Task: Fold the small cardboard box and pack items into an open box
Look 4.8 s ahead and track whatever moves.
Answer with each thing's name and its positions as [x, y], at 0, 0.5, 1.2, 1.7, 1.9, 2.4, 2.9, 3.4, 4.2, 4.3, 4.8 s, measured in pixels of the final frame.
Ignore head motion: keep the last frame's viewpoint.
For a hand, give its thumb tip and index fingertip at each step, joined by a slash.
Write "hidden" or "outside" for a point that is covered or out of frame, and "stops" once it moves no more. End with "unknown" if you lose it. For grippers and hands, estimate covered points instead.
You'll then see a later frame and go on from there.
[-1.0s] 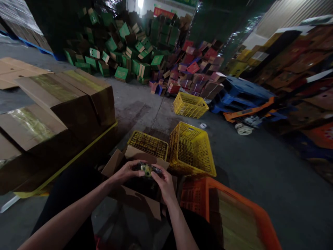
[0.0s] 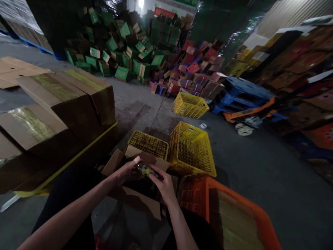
clear plastic fruit punnet with green label: [146, 170] [148, 171] [151, 179] [149, 184] stops
clear plastic fruit punnet with green label: hidden hidden hidden hidden hidden [147, 173] [149, 166] [148, 166] [147, 169] [147, 169] [144, 171]
left hand: [139, 158]/[144, 161] [143, 170]/[144, 161] [133, 169]/[138, 164] [124, 175]/[128, 176] [130, 169]/[133, 170] [142, 165]/[145, 162] [142, 168]/[142, 167] [141, 166]/[141, 165] [142, 163]/[142, 163] [141, 162]/[142, 163] [140, 159]/[143, 162]
right hand: [151, 174]/[150, 166] [159, 170]/[158, 159] [158, 175]/[155, 172] [155, 177]/[152, 177] [153, 176]/[151, 174] [154, 171]/[150, 170] [160, 169]/[157, 169] [156, 170]/[157, 165] [159, 167]/[157, 168] [158, 168]/[156, 166] [150, 175]/[150, 168]

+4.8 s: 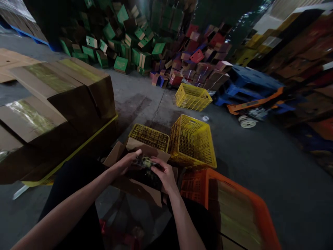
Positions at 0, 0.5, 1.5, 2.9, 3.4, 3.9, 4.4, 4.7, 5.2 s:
left hand: [141, 150]/[145, 154] [143, 160]/[145, 149] [145, 161]/[146, 154] [144, 162]/[144, 146] [145, 159]/[148, 156] [144, 160]/[146, 156] [142, 155]/[146, 155] [143, 158]/[142, 154] [145, 160]/[145, 150]
right hand: [152, 166]/[152, 159] [159, 160]/[157, 154] [155, 163]/[154, 155] [159, 160]/[160, 152] [155, 163]/[160, 151] [155, 163]/[153, 158] [153, 164]/[153, 159] [155, 163]/[154, 157] [153, 163]/[155, 156]

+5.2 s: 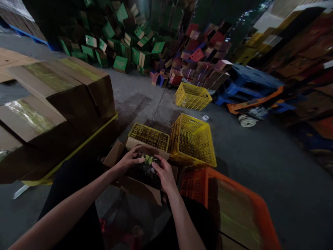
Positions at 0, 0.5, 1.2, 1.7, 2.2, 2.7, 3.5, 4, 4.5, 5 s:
left hand: [144, 159]/[145, 149] [144, 157]/[147, 156] [144, 158]/[147, 158] [142, 155]/[144, 156] [141, 152]/[143, 156] [144, 155]/[146, 153] [144, 156]/[145, 157] [144, 158]/[145, 152] [145, 160]/[149, 156] [142, 153]/[146, 151]

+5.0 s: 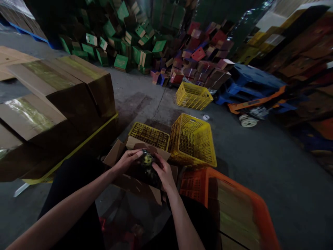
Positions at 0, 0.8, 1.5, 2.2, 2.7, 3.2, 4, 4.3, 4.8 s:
clear plastic fruit punnet with green label: [147, 160] [149, 158] [142, 154] [143, 159] [145, 159] [147, 158] [149, 159] [151, 163] [153, 163]
left hand: [143, 152]/[147, 151] [146, 162]/[148, 155] [142, 152]/[143, 150] [144, 155]/[147, 150] [142, 153]/[147, 153] [146, 163]/[149, 155] [147, 168]/[149, 154] [148, 172]/[150, 154] [147, 164]/[149, 156]
right hand: [153, 162]/[153, 153] [156, 160]/[154, 159] [153, 160]/[152, 154] [151, 164]/[147, 161] [150, 162]/[149, 161] [151, 163]/[150, 161] [156, 159]/[156, 153] [157, 160]/[156, 157] [162, 157]/[161, 155]

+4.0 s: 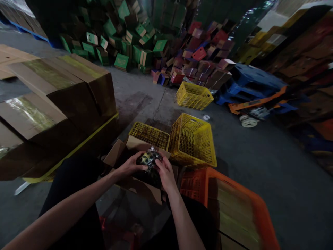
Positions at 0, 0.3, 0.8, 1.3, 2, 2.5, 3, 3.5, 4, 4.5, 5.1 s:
left hand: [148, 168]/[150, 154] [148, 172]/[150, 154] [148, 164]/[150, 156] [147, 162]/[150, 158] [146, 161]/[147, 152] [147, 165]/[150, 155] [147, 162]/[147, 154] [147, 164]/[148, 156] [147, 163]/[148, 154] [147, 162]/[149, 153] [148, 165]/[150, 159]
right hand: [157, 159]/[157, 153] [158, 159]/[157, 157] [162, 157]/[161, 154] [161, 158]/[158, 156] [160, 158]/[157, 155] [156, 160]/[155, 155] [152, 164]/[153, 154] [152, 164]/[152, 155] [153, 164]/[153, 155] [156, 161]/[153, 158] [159, 158]/[158, 154]

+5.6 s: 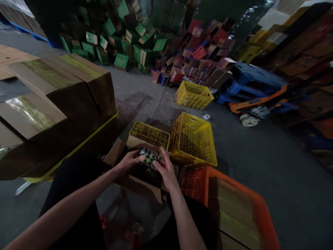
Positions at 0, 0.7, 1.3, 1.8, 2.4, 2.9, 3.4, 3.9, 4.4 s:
left hand: [146, 156]/[147, 154] [145, 156]/[148, 154] [145, 156]/[147, 156] [144, 156]/[145, 153] [144, 156]/[146, 153] [142, 150]/[147, 158] [143, 155]/[141, 143] [146, 160]/[148, 149] [145, 159]/[147, 151]
right hand: [155, 160]/[160, 147] [155, 161]/[154, 156] [155, 161]/[152, 160] [157, 159]/[158, 152] [152, 162]/[154, 154] [152, 163]/[151, 158] [157, 159]/[156, 151] [152, 162]/[153, 155] [152, 162]/[154, 153]

